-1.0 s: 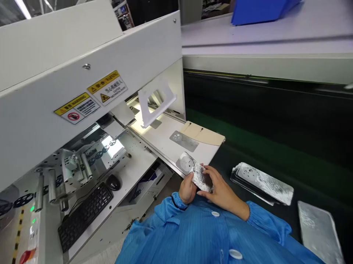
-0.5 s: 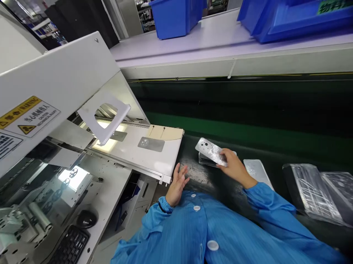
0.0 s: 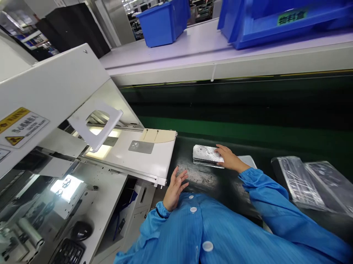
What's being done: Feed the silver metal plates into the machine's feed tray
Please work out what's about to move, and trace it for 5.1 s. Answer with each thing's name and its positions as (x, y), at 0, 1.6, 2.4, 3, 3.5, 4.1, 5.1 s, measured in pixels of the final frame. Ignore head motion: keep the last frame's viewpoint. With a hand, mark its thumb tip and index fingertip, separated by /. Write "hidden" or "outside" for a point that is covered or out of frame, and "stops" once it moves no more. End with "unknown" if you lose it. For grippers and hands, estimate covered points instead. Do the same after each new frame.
silver metal plate: hidden (247, 176) (201, 175) (200, 176) (204, 174) stops
clear plastic sleeve: hidden (247, 176) (202, 175) (201, 176) (205, 172) stops
left hand: (178, 177)/(177, 167) (203, 185)/(200, 172) (199, 176)/(202, 174) (202, 182)/(200, 170) (204, 178)/(205, 173) stops
right hand: (219, 161)/(215, 152) (244, 177)/(246, 177) (209, 176)/(203, 177) (209, 174)/(205, 174) (212, 167)/(210, 168) (210, 174)/(207, 174) (208, 176)/(207, 178)

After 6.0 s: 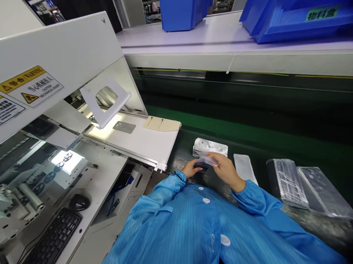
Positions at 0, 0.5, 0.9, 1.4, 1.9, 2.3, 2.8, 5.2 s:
silver metal plate: (202, 166) (204, 168) (201, 167) (199, 166) (201, 167) (201, 166) (202, 168) (210, 169)
clear plastic sleeve: (207, 158) (227, 178) (214, 179) (206, 166) (210, 165) (223, 161) (221, 161) (276, 234)
left hand: (201, 170)/(203, 163) (201, 169)/(204, 165) (202, 169)/(204, 166) (203, 171)/(203, 165) (202, 169)/(203, 165) (203, 171)/(203, 165) (202, 171)/(200, 167) (214, 184)/(208, 180)
right hand: (212, 160)/(206, 159) (212, 161)/(211, 158) (200, 162)/(198, 164) (204, 163)/(200, 164) (214, 156)/(207, 155) (232, 156)/(234, 143) (232, 161)/(218, 155) (276, 229)/(272, 231)

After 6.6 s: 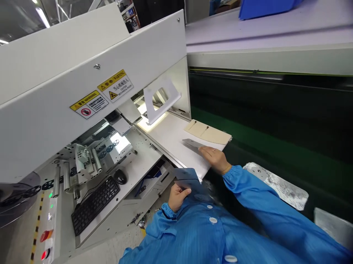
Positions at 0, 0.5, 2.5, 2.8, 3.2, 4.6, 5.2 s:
silver metal plate: (196, 146) (183, 137) (162, 123) stops
silver metal plate: (186, 175) (172, 165) (214, 175) (204, 180) (198, 182) (197, 150) (192, 144)
silver metal plate: (192, 188) (179, 176) hidden hidden (187, 191) (179, 183) (176, 183)
left hand: (191, 189)/(188, 185) (179, 179)/(177, 175) (214, 175)/(212, 161) (206, 176)/(204, 163) (191, 179)/(189, 173) (180, 176)/(186, 175) (177, 175)/(183, 175)
right hand: (204, 153)/(196, 152) (180, 154)/(182, 145) (236, 185)/(228, 183) (225, 190)/(226, 185) (213, 184)/(217, 187) (195, 167)/(195, 157) (187, 161)/(190, 151)

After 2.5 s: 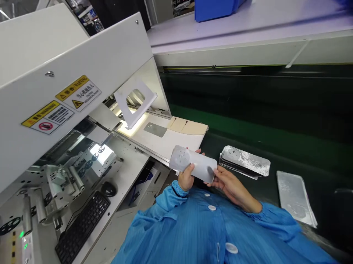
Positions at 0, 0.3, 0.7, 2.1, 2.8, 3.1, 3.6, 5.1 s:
silver metal plate: (193, 163) (185, 170) (180, 174) (177, 144) (173, 139) (173, 138) (168, 134) (168, 134)
silver metal plate: hidden hidden (176, 181) (169, 178) (167, 179) (167, 178) (168, 175) (239, 158)
left hand: (194, 163)/(193, 151) (188, 166)/(186, 155) (175, 172)/(174, 167) (166, 171)/(172, 169) (163, 172)/(169, 170) (163, 171)/(169, 169) (164, 168)/(170, 166) (213, 184)/(204, 166)
right hand: (213, 167)/(208, 167) (205, 174)/(207, 170) (196, 171)/(200, 174) (180, 160)/(179, 151) (173, 156)/(174, 146) (172, 154)/(173, 144) (173, 158)/(174, 150) (248, 171)/(244, 160)

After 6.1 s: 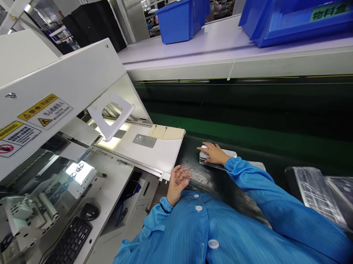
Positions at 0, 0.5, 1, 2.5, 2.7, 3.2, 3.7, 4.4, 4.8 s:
silver metal plate: (258, 167) (257, 180) (257, 181) (209, 172) (207, 175) (206, 179) (206, 175) (208, 174) (209, 170)
clear plastic sleeve: (258, 167) (257, 180) (257, 181) (209, 172) (207, 175) (205, 178) (206, 173) (208, 171) (210, 168)
left hand: (187, 180)/(180, 166) (194, 183)/(189, 170) (198, 186)/(193, 172) (214, 179)/(217, 170) (207, 181)/(212, 172) (204, 181)/(208, 174) (206, 183)/(207, 172) (211, 183)/(208, 171) (209, 176)/(209, 173)
right hand: (206, 159)/(199, 148) (253, 184)/(269, 183) (250, 184)/(275, 184) (216, 179)/(215, 169) (214, 177)/(206, 173) (211, 178)/(206, 178) (211, 174)/(207, 174) (214, 173)/(209, 173) (215, 170)/(212, 167)

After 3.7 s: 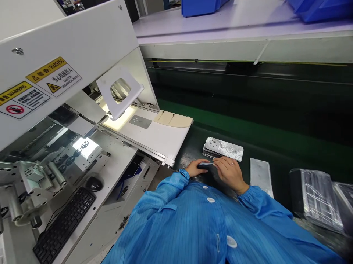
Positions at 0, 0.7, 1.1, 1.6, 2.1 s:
clear plastic sleeve: (207, 165) (210, 163) (214, 161) (216, 161) (218, 159)
right hand: (216, 165)/(211, 164) (220, 164)/(215, 163) (221, 161)/(219, 158) (226, 163)/(217, 160) (231, 163)/(224, 157)

